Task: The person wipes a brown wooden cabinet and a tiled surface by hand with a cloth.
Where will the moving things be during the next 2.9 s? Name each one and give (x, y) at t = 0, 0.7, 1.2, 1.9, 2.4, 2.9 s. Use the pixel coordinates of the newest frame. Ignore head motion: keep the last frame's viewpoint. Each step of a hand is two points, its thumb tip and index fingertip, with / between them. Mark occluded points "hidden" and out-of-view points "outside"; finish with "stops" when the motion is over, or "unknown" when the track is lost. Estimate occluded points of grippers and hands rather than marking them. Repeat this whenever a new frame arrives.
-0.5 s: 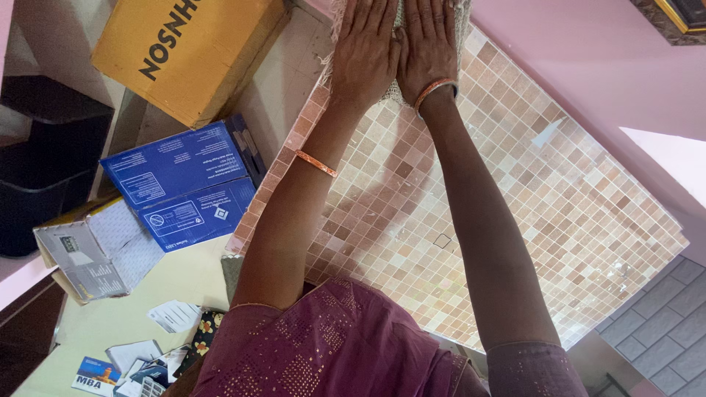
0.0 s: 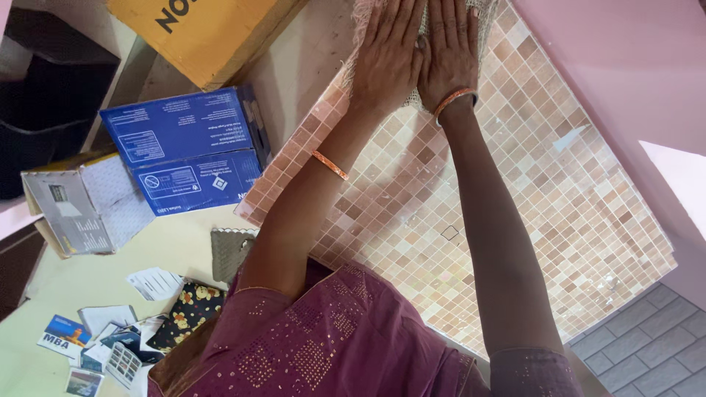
beige woven cloth: (419, 39) (335, 147) (289, 202) (349, 154) (460, 97) (536, 117)
left hand: (418, 45)/outside (332, 158)/(316, 123) (291, 216)/(265, 194) (349, 163)/(336, 125) (453, 109)/(467, 65) (538, 118)/(556, 81)
right hand: (422, 40)/outside (334, 150)/(331, 112) (292, 211)/(273, 182) (349, 158)/(348, 121) (461, 99)/(481, 64) (547, 114)/(572, 87)

